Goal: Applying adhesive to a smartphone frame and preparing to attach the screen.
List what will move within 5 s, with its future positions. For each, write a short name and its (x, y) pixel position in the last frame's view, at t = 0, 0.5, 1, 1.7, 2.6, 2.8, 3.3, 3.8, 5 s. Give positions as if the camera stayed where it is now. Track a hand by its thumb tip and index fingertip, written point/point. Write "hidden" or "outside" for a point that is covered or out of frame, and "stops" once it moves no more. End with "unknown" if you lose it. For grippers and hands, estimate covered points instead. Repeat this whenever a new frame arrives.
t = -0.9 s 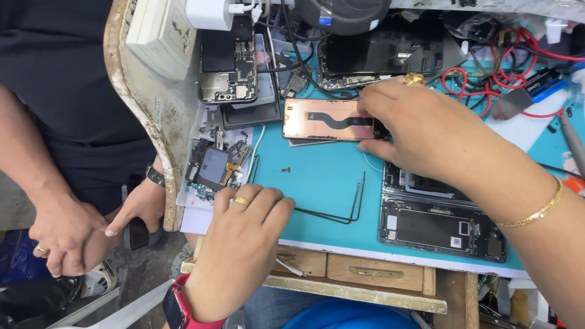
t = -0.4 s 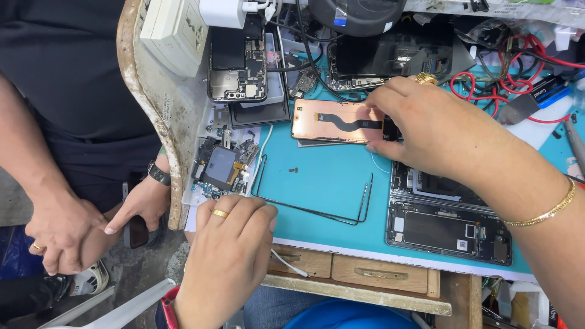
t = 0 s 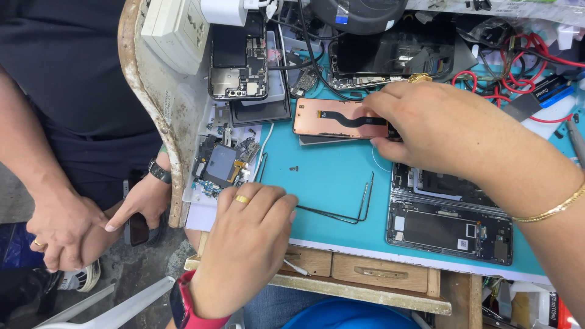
phone screen panel with copper backing: (347, 120) (350, 126) (350, 105) (415, 151) (466, 232) (477, 229) stops
left hand: (289, 211)/(291, 203) (323, 184)/(324, 153) (324, 182)/(322, 152) (464, 227)/(413, 129) (428, 236)/(449, 190) (443, 230)/(455, 196) (453, 238)/(460, 197) (460, 230)/(467, 197) (450, 235)/(460, 196)
right hand: (378, 137)/(370, 115) (372, 145)/(376, 123) (412, 110)/(393, 98) (437, 253)/(437, 206) (554, 255)/(554, 246) (547, 255)/(547, 253) (527, 264)/(532, 264) (522, 264)/(534, 257) (504, 275)/(495, 262)

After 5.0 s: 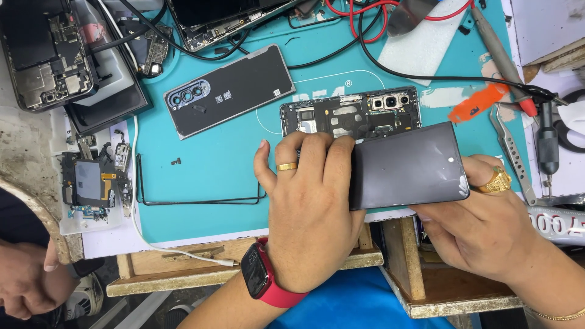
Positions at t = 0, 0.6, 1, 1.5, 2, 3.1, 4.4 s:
phone screen panel with copper backing: (388, 170) (387, 168) (388, 169) (376, 184) (371, 190) (376, 171) (380, 167)
left hand: (351, 189)/(348, 144) (349, 194)/(343, 144) (357, 188)/(341, 144) (358, 191)/(348, 161) (337, 174)/(343, 162) (358, 193)/(339, 149) (352, 187)/(344, 141)
right hand: (427, 210)/(414, 200) (433, 198)/(430, 194) (431, 198)/(428, 196) (385, 175)/(374, 159) (206, 106)/(204, 98) (497, 150)/(482, 154) (470, 191)/(469, 168)

